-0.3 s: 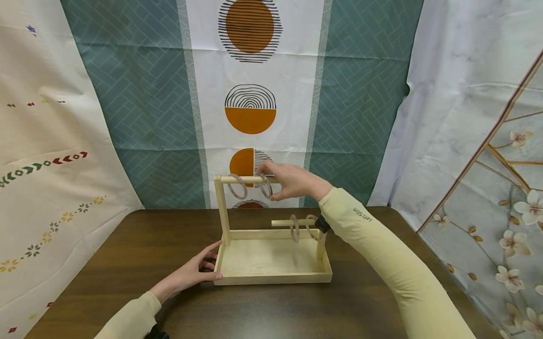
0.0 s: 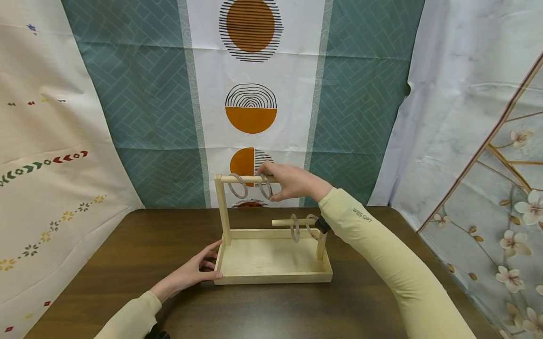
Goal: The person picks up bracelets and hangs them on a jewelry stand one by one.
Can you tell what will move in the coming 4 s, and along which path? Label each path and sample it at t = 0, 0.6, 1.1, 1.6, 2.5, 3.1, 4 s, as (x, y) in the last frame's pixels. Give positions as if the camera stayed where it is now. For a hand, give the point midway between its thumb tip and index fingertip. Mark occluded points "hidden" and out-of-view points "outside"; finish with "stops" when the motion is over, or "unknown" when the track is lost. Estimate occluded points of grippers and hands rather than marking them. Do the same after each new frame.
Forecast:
right hand: (261, 188) (261, 189) (261, 189) (261, 189) (266, 183) (282, 184) (301, 205)

